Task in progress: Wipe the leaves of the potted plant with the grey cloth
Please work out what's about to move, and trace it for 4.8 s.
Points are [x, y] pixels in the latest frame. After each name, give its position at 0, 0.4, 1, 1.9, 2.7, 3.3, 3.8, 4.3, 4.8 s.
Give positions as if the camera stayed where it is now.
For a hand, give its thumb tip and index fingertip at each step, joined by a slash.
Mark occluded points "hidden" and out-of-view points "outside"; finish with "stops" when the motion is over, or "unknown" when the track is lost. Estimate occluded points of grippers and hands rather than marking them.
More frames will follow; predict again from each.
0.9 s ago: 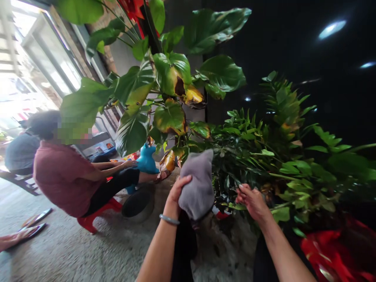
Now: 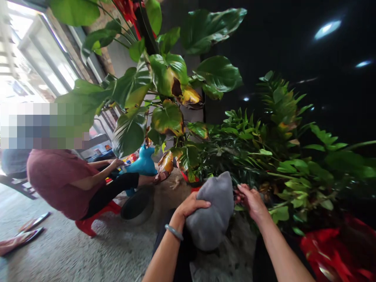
grey cloth: [211, 211] [209, 179] [214, 205] [229, 165] [222, 196] [226, 188] [227, 185] [225, 192] [222, 210]
left hand: [211, 201]/[210, 196] [209, 178]/[206, 176] [215, 199]/[213, 194] [227, 168]/[225, 165] [224, 189]/[222, 184] [226, 184]/[223, 181] [226, 181]/[223, 178] [226, 188]/[222, 184] [223, 202]/[220, 196]
right hand: [234, 186]/[239, 189] [235, 184]/[239, 188] [236, 188]/[241, 190] [251, 182]/[256, 182] [242, 189]/[249, 193] [246, 187]/[253, 192] stops

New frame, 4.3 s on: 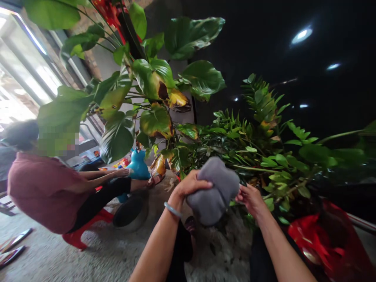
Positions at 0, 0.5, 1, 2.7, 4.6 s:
grey cloth: [214, 190] [212, 208] [212, 212] [208, 218] hidden
left hand: [214, 186]/[211, 183] [212, 200]/[210, 195] [215, 203]/[213, 198] [210, 212]/[208, 208] [190, 174]/[189, 175]

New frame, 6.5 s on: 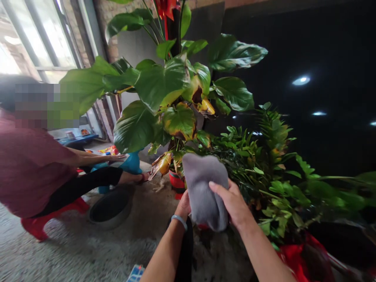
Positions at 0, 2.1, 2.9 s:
grey cloth: [207, 190] [195, 191] [193, 166]
right hand: [208, 185]/[209, 181] [197, 181]/[197, 179] [193, 166]/[195, 165]

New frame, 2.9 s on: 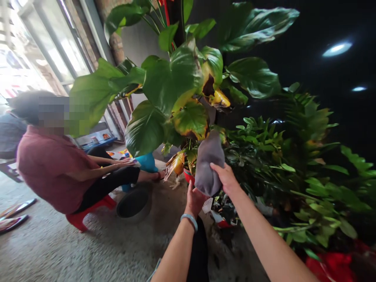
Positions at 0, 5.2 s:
grey cloth: [209, 165] [223, 181]
right hand: [209, 165]/[210, 164] [226, 172]/[225, 167]

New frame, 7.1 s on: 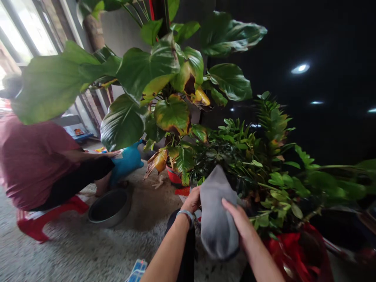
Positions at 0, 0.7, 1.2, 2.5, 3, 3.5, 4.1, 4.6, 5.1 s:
grey cloth: [219, 213] [226, 231] [223, 237] [248, 175] [253, 183] [245, 194] [243, 193] [240, 203] [232, 219]
right hand: [223, 195]/[220, 197] [231, 210]/[229, 209] [231, 206]/[229, 207] [252, 172]/[247, 171] [257, 177]/[254, 175] [251, 182]/[248, 181] [255, 180]/[249, 179] [250, 188]/[245, 188] [240, 201]/[238, 200]

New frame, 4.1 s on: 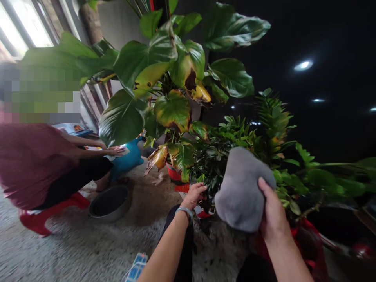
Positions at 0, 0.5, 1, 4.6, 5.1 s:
grey cloth: [243, 190] [240, 200] [231, 215] [205, 198] [210, 193]
left hand: [210, 188]/[206, 188] [209, 188]/[205, 186] [209, 188]/[205, 187] [200, 181]/[198, 184] [201, 181]/[198, 186]
right hand: [255, 177]/[249, 176] [250, 185]/[245, 185] [240, 197]/[237, 197] [207, 184]/[207, 183] [213, 182]/[214, 180]

